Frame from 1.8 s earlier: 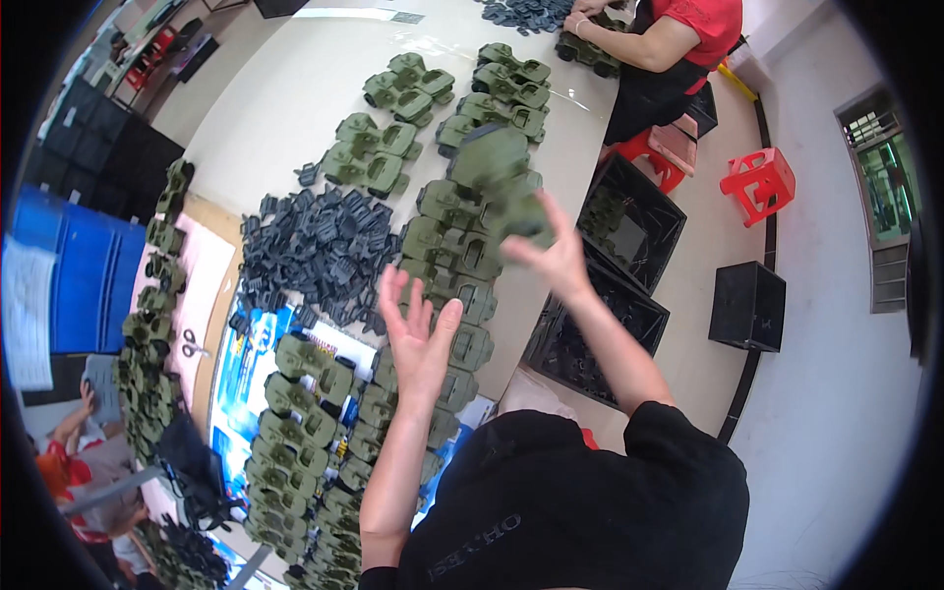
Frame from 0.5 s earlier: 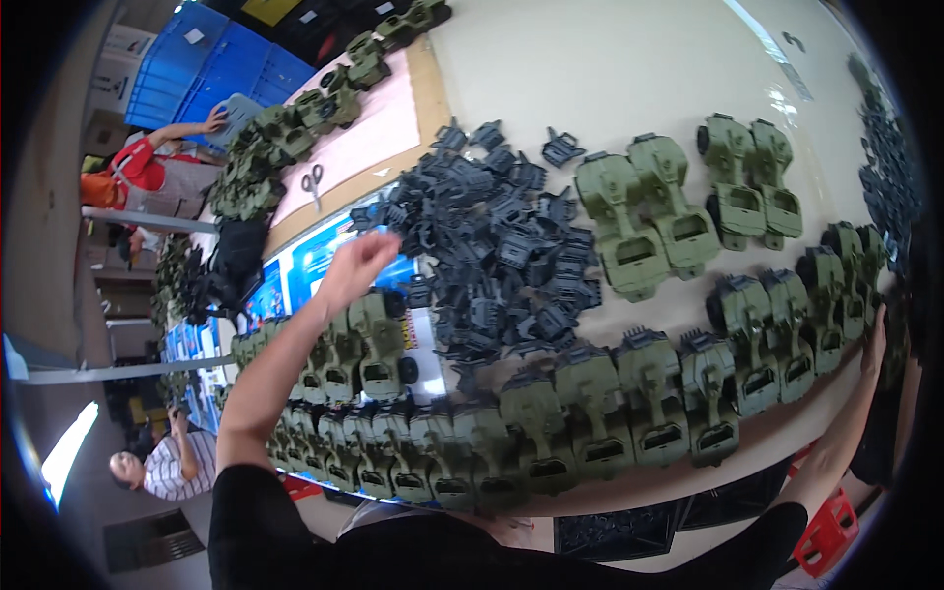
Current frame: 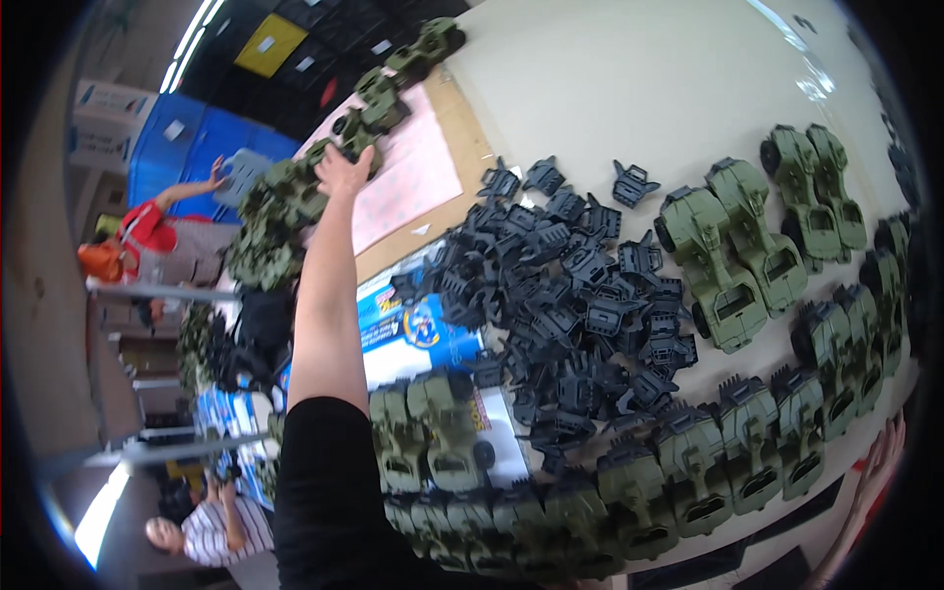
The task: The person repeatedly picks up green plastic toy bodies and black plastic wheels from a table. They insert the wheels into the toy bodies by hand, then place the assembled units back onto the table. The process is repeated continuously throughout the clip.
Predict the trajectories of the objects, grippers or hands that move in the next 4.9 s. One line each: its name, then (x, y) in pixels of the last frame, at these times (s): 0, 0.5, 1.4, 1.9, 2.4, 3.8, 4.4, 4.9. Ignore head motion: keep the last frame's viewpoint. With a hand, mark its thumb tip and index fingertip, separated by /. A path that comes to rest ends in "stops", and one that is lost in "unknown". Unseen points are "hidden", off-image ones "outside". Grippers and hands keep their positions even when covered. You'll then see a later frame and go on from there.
green toy jeep body: (356, 145) (370, 188) outside outside outside outside outside outside
black plastic grille piece: hidden hidden hidden hidden hidden hidden (571, 215) (508, 445)
left hand: (373, 151)/(334, 147) (372, 199)/(354, 194) (305, 503)/(304, 471) (416, 560)/(382, 482) (391, 544)/(360, 508) (403, 529)/(413, 490) (421, 563)/(429, 521) outside/(420, 529)

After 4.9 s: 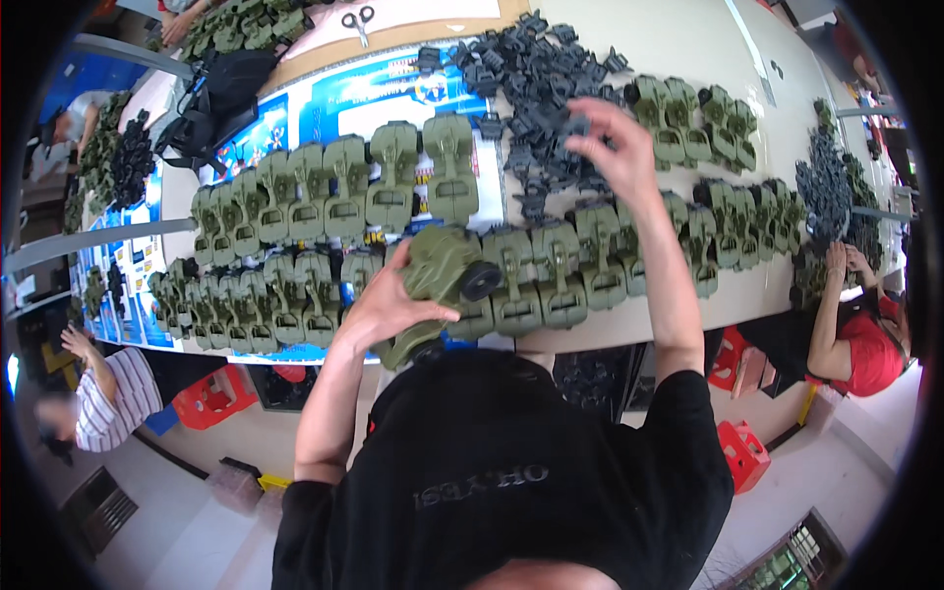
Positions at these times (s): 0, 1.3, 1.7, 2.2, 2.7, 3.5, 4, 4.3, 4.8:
green toy jeep body: (434, 292) (418, 354) (414, 365) (413, 365) (413, 360) (415, 362) (407, 382) (404, 381) (401, 371)
black plastic grille piece: (578, 127) (486, 322) (480, 333) (467, 350) (485, 313) (479, 310) (473, 311) (475, 324) (452, 328)
left hand: (456, 318)/(431, 246) (436, 375)/(421, 305) (428, 389)/(429, 316) (426, 389)/(425, 318) (434, 386)/(410, 317) (442, 384)/(415, 323) (443, 403)/(435, 338) (438, 406)/(432, 345) (422, 392)/(410, 327)
right hand: (569, 140)/(575, 113) (479, 328)/(479, 299) (486, 301)/(467, 300) (481, 322)/(464, 313) (508, 279)/(463, 286) (490, 287)/(459, 280) (481, 294)/(454, 284) (476, 301)/(457, 299) (458, 326)/(446, 303)

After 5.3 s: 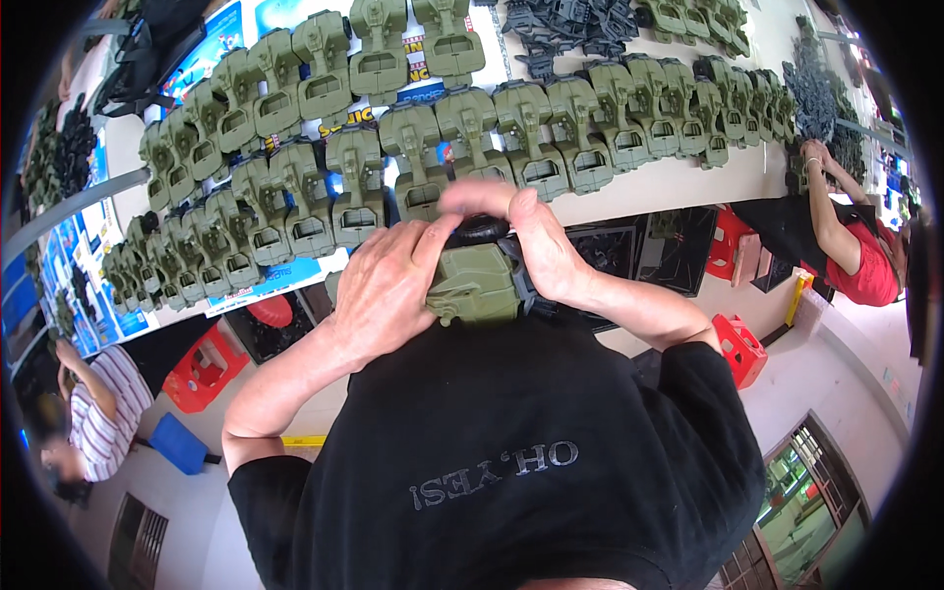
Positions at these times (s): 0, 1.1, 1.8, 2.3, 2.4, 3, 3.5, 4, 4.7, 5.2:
green toy jeep body: (450, 277) (501, 91) (767, 30) (751, 29) stops
green toy jeep body: hidden hidden hidden hidden hidden outside outside (391, 22) (328, 105) (358, 141)
left hand: (437, 286)/(454, 219) (492, 65)/(449, 47) (541, 90)/(531, 77) (446, 64)/(440, 62) (350, 1)/(344, 7) unknown
right hand: (515, 196)/(458, 206) (489, 203)/(560, 109) (753, 41)/(779, 57) (740, 39)/(755, 37) (695, 24)/(700, 8) (618, 119)/(621, 98) (587, 81)/(587, 59) (478, 84)/outside outside outside

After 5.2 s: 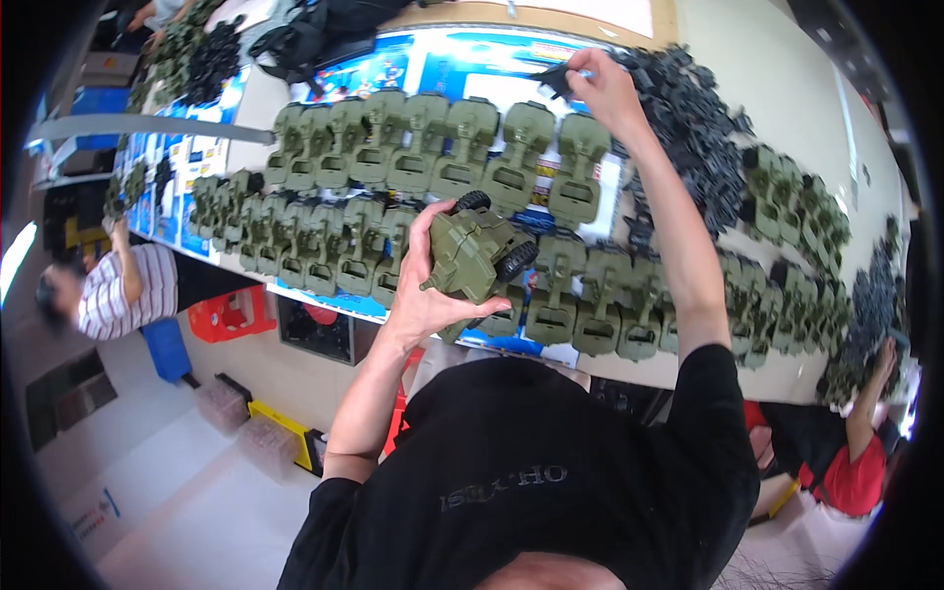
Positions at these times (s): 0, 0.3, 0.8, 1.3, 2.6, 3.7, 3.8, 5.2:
green toy jeep body: (475, 263) (529, 293) (505, 328) (520, 339) (496, 363) (500, 355) (498, 356) (452, 408)
black plastic grille piece: (556, 80) (607, 239) (560, 290) (568, 318) (562, 344) (581, 319) (579, 319) hidden
left hand: (507, 306)/(449, 201) (542, 334)/(529, 228) (516, 376)/(536, 262) (531, 383)/(539, 278) (519, 394)/(522, 292) (530, 396)/(530, 289) (529, 395)/(528, 292) (479, 409)/(514, 391)
right hand: (565, 79)/(568, 64) (612, 256)/(628, 223) (576, 323)/(573, 306) (616, 284)/(570, 291) (594, 338)/(564, 312) (599, 267)/(566, 297) (591, 268)/(563, 298) (514, 402)/(494, 378)

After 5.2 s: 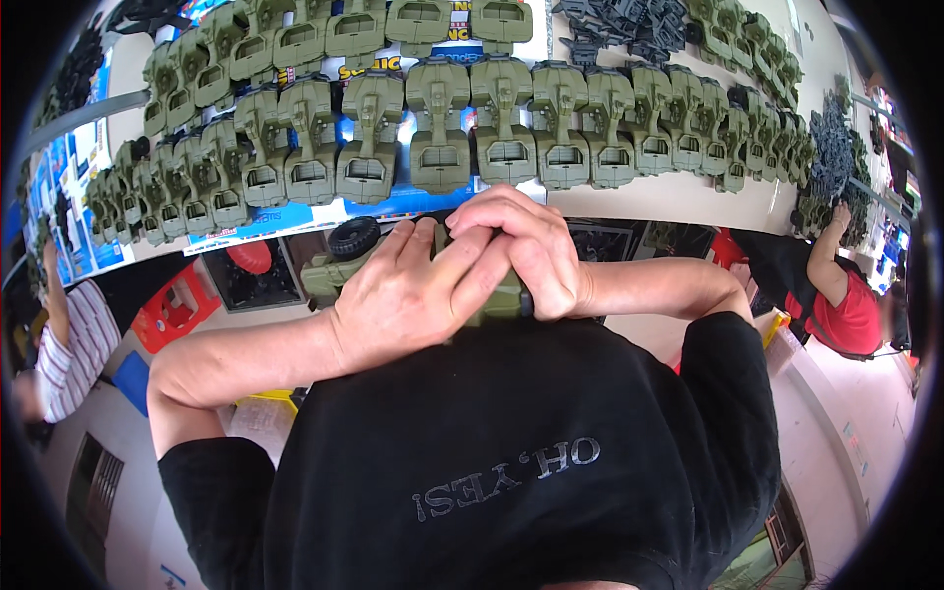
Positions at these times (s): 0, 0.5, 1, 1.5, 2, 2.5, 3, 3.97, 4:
green toy jeep body: (428, 274) (541, 120) (716, 72) (775, 48) (768, 37) (734, 46) (750, 47) stops
black plastic grille piece: hidden (551, 99) (713, 11) hidden hidden hidden hidden hidden hidden
left hand: (459, 278)/(500, 234) (529, 187)/(522, 44) (734, 78)/outside (564, 66)/(535, 36) (547, 56)/(522, 30) (509, 46)/(482, 23) outside outside outside
right hand: (510, 241)/(469, 223) (607, 49)/(586, 13) (655, 120)/(727, 100) (777, 56)/(764, 48) (774, 43)/(757, 39) (732, 67)/(752, 55) (722, 84)/(732, 61) (468, 33)/outside (493, 46)/outside

